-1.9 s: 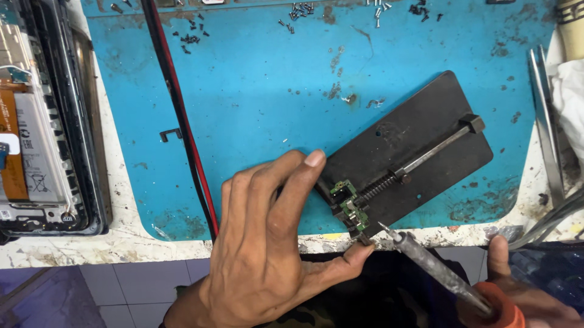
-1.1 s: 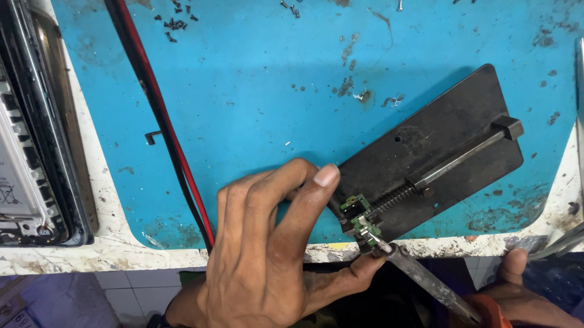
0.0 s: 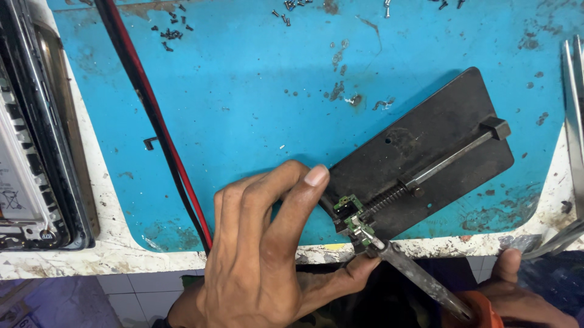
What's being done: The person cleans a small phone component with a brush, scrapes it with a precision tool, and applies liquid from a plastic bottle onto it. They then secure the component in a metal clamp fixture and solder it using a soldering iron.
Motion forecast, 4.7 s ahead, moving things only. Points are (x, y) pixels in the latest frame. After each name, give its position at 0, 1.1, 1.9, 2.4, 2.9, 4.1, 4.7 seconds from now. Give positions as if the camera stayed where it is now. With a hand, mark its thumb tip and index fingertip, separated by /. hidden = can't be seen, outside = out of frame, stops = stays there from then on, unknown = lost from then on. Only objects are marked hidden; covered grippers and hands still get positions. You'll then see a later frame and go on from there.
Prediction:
soldering iron with orange handle: (437, 292) (428, 283) (424, 287) (425, 284) (423, 284) (428, 289) (429, 291)
right hand: (500, 300)/(480, 288) (493, 297)/(474, 286) (489, 296)/(474, 285) (485, 296)/(473, 286) (488, 295)/(470, 284) (489, 297)/(475, 293) (493, 301)/(476, 300)

